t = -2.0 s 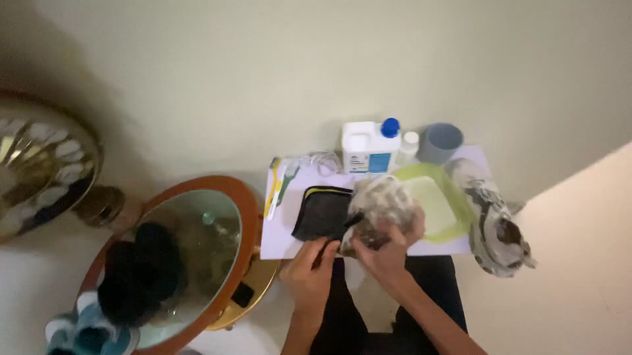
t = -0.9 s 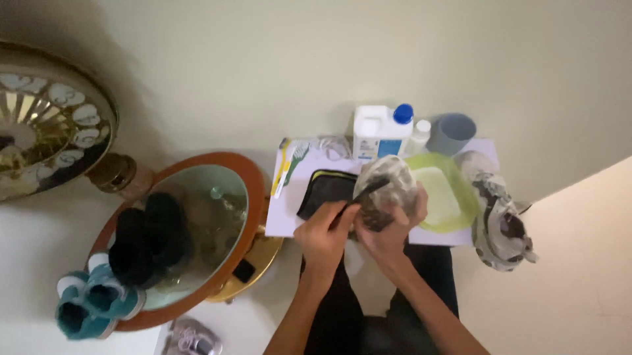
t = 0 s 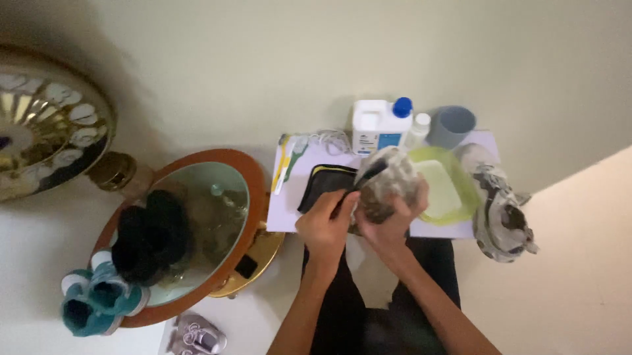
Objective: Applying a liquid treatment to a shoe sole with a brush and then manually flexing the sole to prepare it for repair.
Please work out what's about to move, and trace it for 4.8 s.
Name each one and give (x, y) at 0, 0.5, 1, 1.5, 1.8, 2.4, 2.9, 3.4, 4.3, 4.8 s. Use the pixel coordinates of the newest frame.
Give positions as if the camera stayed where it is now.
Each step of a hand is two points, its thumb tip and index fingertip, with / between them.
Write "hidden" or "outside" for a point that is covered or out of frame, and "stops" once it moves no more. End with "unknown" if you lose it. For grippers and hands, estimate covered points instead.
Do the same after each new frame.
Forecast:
dirty white-grey sneaker: (386, 184) (385, 185) (388, 191) (386, 194) (382, 196) (387, 179) (368, 196) (363, 220) (373, 217) (372, 210)
black toothbrush: (354, 186) (345, 206) (374, 176) (366, 188) (364, 190) (334, 186) (344, 186) (389, 168) (424, 182) (420, 170)
left hand: (356, 197)/(347, 195) (342, 217)/(333, 215) (379, 185)/(361, 190) (366, 197)/(349, 200) (361, 205)/(344, 207) (329, 199)/(332, 202) (339, 189)/(343, 194) (382, 174)/(374, 175) (416, 175)/(415, 178) (414, 168)/(412, 167)
right hand: (361, 202)/(388, 195) (365, 203)/(387, 194) (354, 206)/(388, 209) (360, 206)/(388, 210) (354, 209)/(386, 211) (366, 205)/(399, 171) (360, 219)/(388, 169) (356, 258)/(363, 216) (363, 242)/(378, 200) (362, 241)/(381, 197)

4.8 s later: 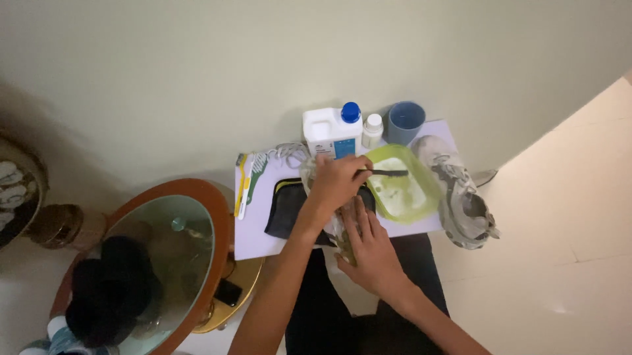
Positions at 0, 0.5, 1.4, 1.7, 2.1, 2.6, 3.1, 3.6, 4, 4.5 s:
dirty white-grey sneaker: (337, 222) (328, 209) (321, 211) stops
black toothbrush: (377, 173) (286, 195) (285, 201) (285, 202) (284, 201) (291, 209) stops
left hand: (371, 171)/(369, 171) (280, 193)/(268, 217) (287, 196)/(271, 211) (285, 200)/(264, 215) (280, 196)/(264, 210) (293, 208)/(275, 221) (287, 205)/(270, 217) stops
right hand: (333, 254)/(343, 207) (329, 249)/(336, 213) (325, 254)/(325, 220) stops

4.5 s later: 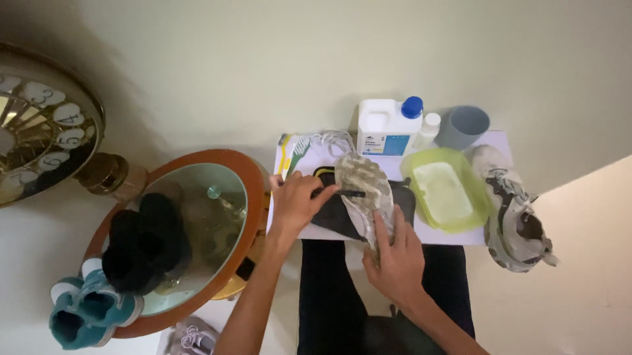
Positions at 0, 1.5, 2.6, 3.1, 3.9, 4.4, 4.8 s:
black toothbrush: (337, 192) (329, 187) (349, 195) (344, 191) (348, 195) (334, 191) (319, 183)
left hand: (336, 187)/(318, 199) (332, 186)/(315, 203) (350, 191)/(333, 205) (344, 186)/(322, 201) (349, 191)/(328, 202) (335, 191)/(316, 206) (317, 183)/(303, 200)

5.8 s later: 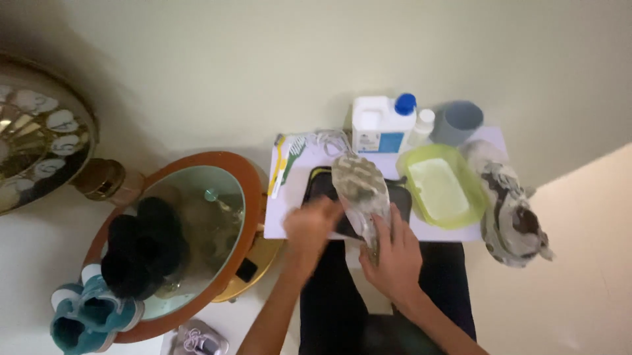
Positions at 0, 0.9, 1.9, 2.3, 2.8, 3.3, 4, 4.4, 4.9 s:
black toothbrush: (343, 202) (331, 189) (323, 184) (324, 183) (343, 210) (341, 203) (343, 209) (339, 202) (318, 185)
left hand: (348, 205)/(327, 215) (332, 193)/(312, 213) (322, 187)/(306, 200) (321, 186)/(302, 203) (350, 211)/(325, 221) (341, 208)/(323, 218) (345, 214)/(320, 222) (340, 207)/(316, 218) (318, 188)/(298, 204)

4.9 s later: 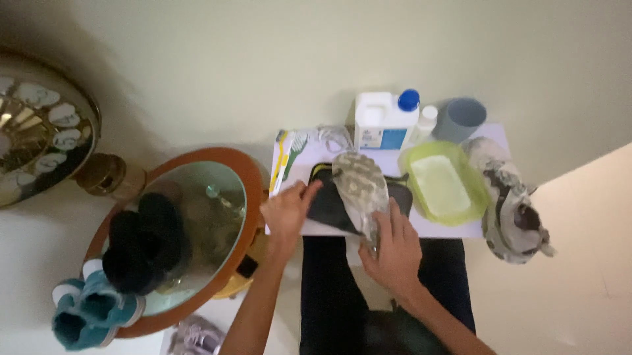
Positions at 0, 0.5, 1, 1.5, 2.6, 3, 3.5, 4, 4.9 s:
black toothbrush: (320, 181) (360, 211) (350, 179) (367, 198) (352, 173) (342, 175) (354, 178) (352, 174) (322, 170)
left hand: (319, 185)/(300, 201) (361, 215)/(340, 213) (350, 183)/(331, 185) (369, 200)/(350, 206) (353, 173)/(325, 181) (342, 174)/(332, 176) (353, 176)/(331, 182) (355, 173)/(344, 167) (324, 170)/(305, 176)

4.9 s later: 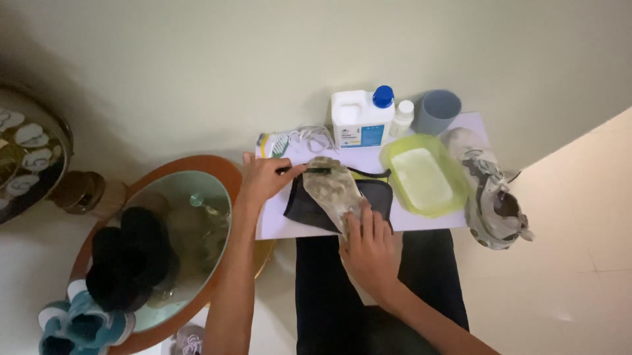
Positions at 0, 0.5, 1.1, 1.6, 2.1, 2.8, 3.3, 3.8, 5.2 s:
black toothbrush: (304, 171) (319, 171) (326, 173) (338, 192) (336, 194) (331, 189) (342, 203) (346, 209) (350, 216)
left hand: (306, 171)/(287, 178) (318, 169)/(306, 174) (327, 173)/(310, 176) (343, 190)/(314, 195) (340, 197)/(317, 196) (332, 191)/(315, 198) (342, 201)/(311, 214) (343, 214)/(335, 214) (348, 213)/(326, 234)
right hand: (348, 236)/(349, 215) (350, 234)/(349, 216) (352, 237)/(349, 217) (347, 237)/(350, 214) (347, 237)/(350, 214) (348, 236)/(349, 215) (347, 233)/(350, 218) (345, 235)/(357, 229) (346, 235)/(353, 225)

